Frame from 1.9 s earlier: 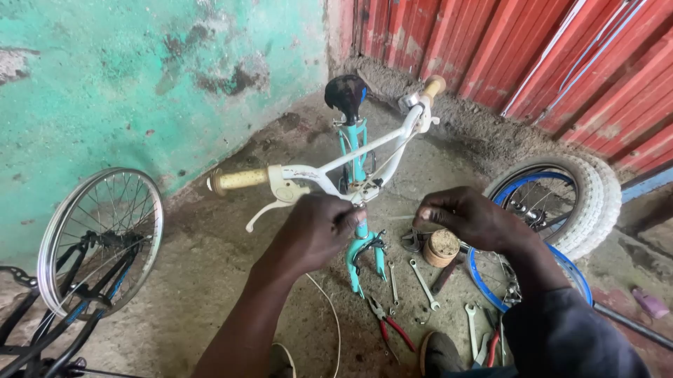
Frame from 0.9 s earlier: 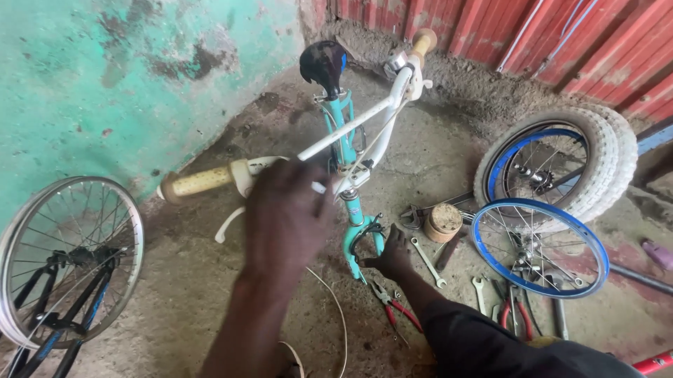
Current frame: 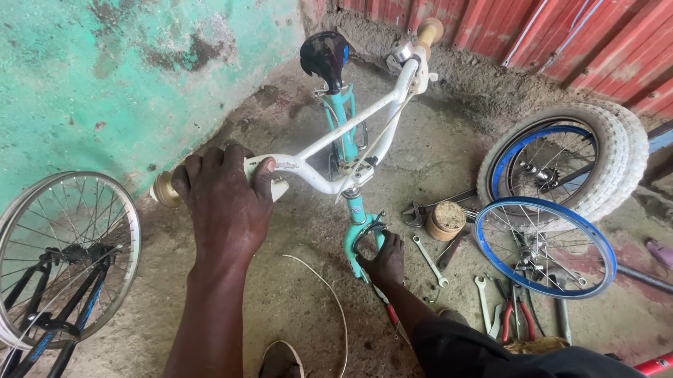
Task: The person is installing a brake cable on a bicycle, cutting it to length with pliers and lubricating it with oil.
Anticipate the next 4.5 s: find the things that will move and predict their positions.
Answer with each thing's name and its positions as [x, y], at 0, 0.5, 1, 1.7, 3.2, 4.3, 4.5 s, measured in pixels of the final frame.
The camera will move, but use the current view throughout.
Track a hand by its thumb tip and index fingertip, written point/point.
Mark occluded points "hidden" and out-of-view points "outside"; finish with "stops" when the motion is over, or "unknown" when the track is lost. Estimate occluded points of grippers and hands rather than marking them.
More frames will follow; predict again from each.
white brake cable housing: [339, 302] [339, 302] [339, 302] [339, 302] [340, 315] [324, 327] [369, 245]
left hand: [271, 158]/[248, 163] [272, 158]/[248, 163] [272, 157]/[248, 159] [271, 160]/[247, 162] [340, 176]/[320, 203] [329, 302]/[330, 287] [356, 281]/[351, 274]
right hand: [357, 259]/[383, 233] [357, 257]/[383, 233] [361, 254]/[381, 237] [382, 236]/[389, 229] [336, 319]/[333, 323] [377, 327]/[376, 321] [393, 320]/[395, 308]

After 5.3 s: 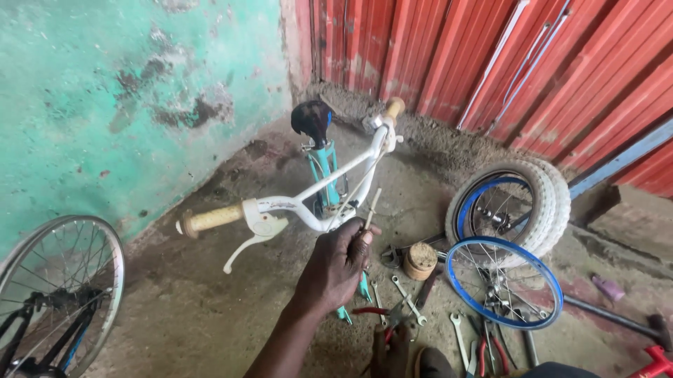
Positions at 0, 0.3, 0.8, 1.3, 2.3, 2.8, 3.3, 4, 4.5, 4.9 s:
white brake cable housing: [369, 218] hidden hidden [429, 229] [371, 329] [394, 272] [434, 310] [333, 243] [321, 237] [363, 249]
red-handled pliers: [416, 286] [443, 241] [427, 192] [423, 198] [394, 220] [416, 206] [427, 197] [401, 216] [376, 250] [410, 214]
left hand: [371, 236]/[378, 242] [363, 232]/[373, 221] [365, 235]/[379, 229] [373, 235]/[380, 250] [357, 231]/[363, 229] [351, 245]/[365, 216] [371, 249]/[375, 245] [254, 199]/[257, 196] [242, 196]/[233, 191] [283, 249]/[279, 231]

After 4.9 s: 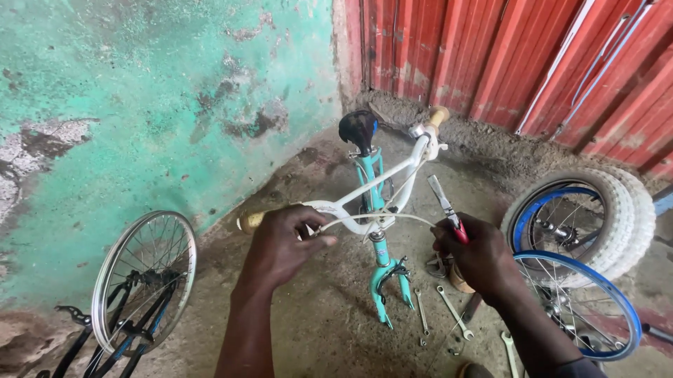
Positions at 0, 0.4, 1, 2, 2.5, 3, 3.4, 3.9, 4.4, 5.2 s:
white brake cable housing: [373, 214] [377, 223] [371, 225] [360, 215] [344, 191] [360, 201] [362, 205] [303, 298] [344, 330] [285, 285]
red-handled pliers: [450, 214] [441, 223] [432, 237] [431, 263] [407, 226] [398, 235] [392, 237] [391, 236] [422, 228] [395, 244]
left hand: [328, 239]/[326, 223] [335, 227]/[332, 224] [342, 233]/[339, 230] [325, 193]/[313, 182] [342, 208]/[340, 189] [359, 220]/[361, 203] [362, 223]/[362, 206] [365, 228]/[365, 221] [342, 216]/[344, 209] [364, 226]/[361, 223]
right hand: [432, 238]/[430, 237] [430, 246]/[433, 238] [417, 250]/[422, 246] [407, 280]/[406, 276] [407, 251]/[397, 248] [394, 259]/[395, 268] [389, 261]/[382, 269] [388, 260]/[389, 252] [412, 250]/[398, 251] [389, 268]/[398, 278]

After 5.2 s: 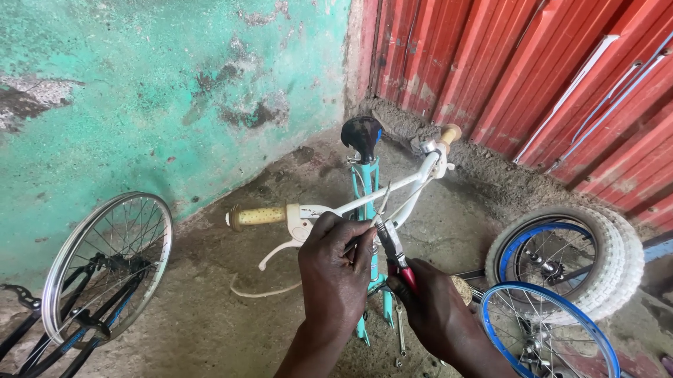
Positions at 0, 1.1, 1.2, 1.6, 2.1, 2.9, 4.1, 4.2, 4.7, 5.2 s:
white brake cable housing: [282, 291] [284, 267] [283, 266] [285, 266] [290, 276] [291, 279] [308, 298] [317, 295] [389, 274] [383, 253]
red-handled pliers: [397, 256] [406, 254] [404, 255] [402, 256] [393, 258] [397, 258] [392, 255] [409, 256] [457, 267] [409, 280]
left hand: [373, 236]/[371, 231] [378, 251]/[383, 242] [378, 252]/[380, 246] [377, 250]/[377, 248] [400, 248]/[366, 254] [398, 243]/[369, 249] [399, 243]/[372, 251] [409, 252]/[386, 243] [395, 281]/[384, 274] [388, 262]/[385, 256]
right hand: [389, 281]/[397, 292] [400, 278]/[400, 275] [397, 280]/[396, 278] [395, 279]/[396, 283] [388, 285]/[385, 277] [387, 283]/[392, 290] [383, 275]/[391, 286] [390, 272]/[396, 281] [414, 270]/[405, 272] [377, 300]/[381, 294]

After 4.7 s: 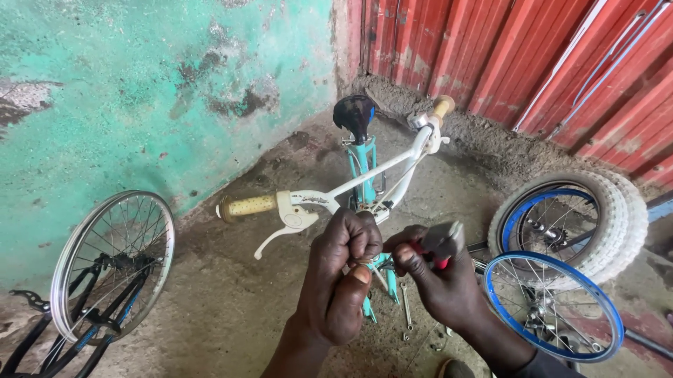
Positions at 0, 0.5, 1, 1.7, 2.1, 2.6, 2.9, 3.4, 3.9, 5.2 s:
white brake cable housing: [363, 259] [358, 239] [416, 224] [398, 260] [378, 283] [332, 323] [353, 320] [361, 262] [295, 271] [343, 206]
red-handled pliers: [442, 247] [398, 262] [529, 177] [436, 186] [415, 213] [407, 264] [404, 344] [406, 370] stops
left hand: [367, 267]/[359, 260] [363, 247]/[360, 241] [367, 280]/[424, 249] [361, 220]/[384, 203] [353, 241]/[357, 252] [334, 218]/[331, 244] [349, 212]/[351, 245] [246, 200]/[273, 225] [129, 239]/[183, 238] [310, 235]/[282, 187]
right hand: [398, 252]/[391, 255] [366, 284]/[370, 278] [483, 176]/[472, 174] [420, 205]/[402, 210] [401, 224]/[388, 223] [428, 270]/[422, 253] [416, 333]/[407, 313] [389, 278]/[389, 285] [363, 318]/[374, 324] [384, 210]/[377, 211]

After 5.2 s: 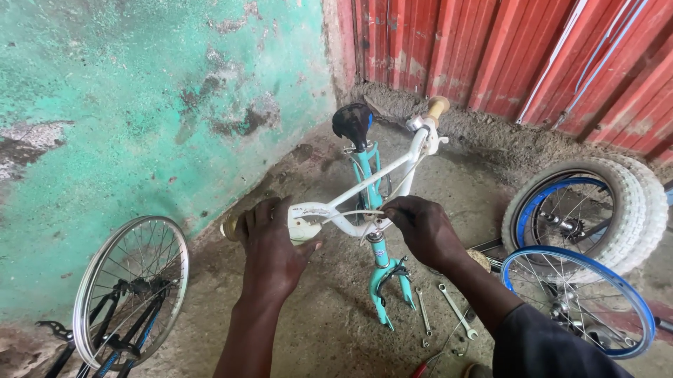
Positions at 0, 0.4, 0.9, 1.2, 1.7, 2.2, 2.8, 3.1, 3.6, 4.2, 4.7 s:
white brake cable housing: [349, 213] [347, 213] [346, 217] [343, 213] [343, 219] [339, 218] stops
left hand: [319, 243]/[289, 199] [318, 244]/[291, 199] [313, 244]/[290, 198] [307, 246]/[294, 200] [271, 249]/[263, 207] [278, 260]/[267, 206] [281, 255]/[268, 240] [264, 236]/[264, 231] [286, 244]/[271, 200] [295, 226]/[290, 205] [298, 234]/[293, 205]
right hand: [390, 213]/[384, 215] [391, 214]/[382, 218] [387, 218]/[377, 221] [378, 220]/[369, 222] [366, 222]/[360, 224] stops

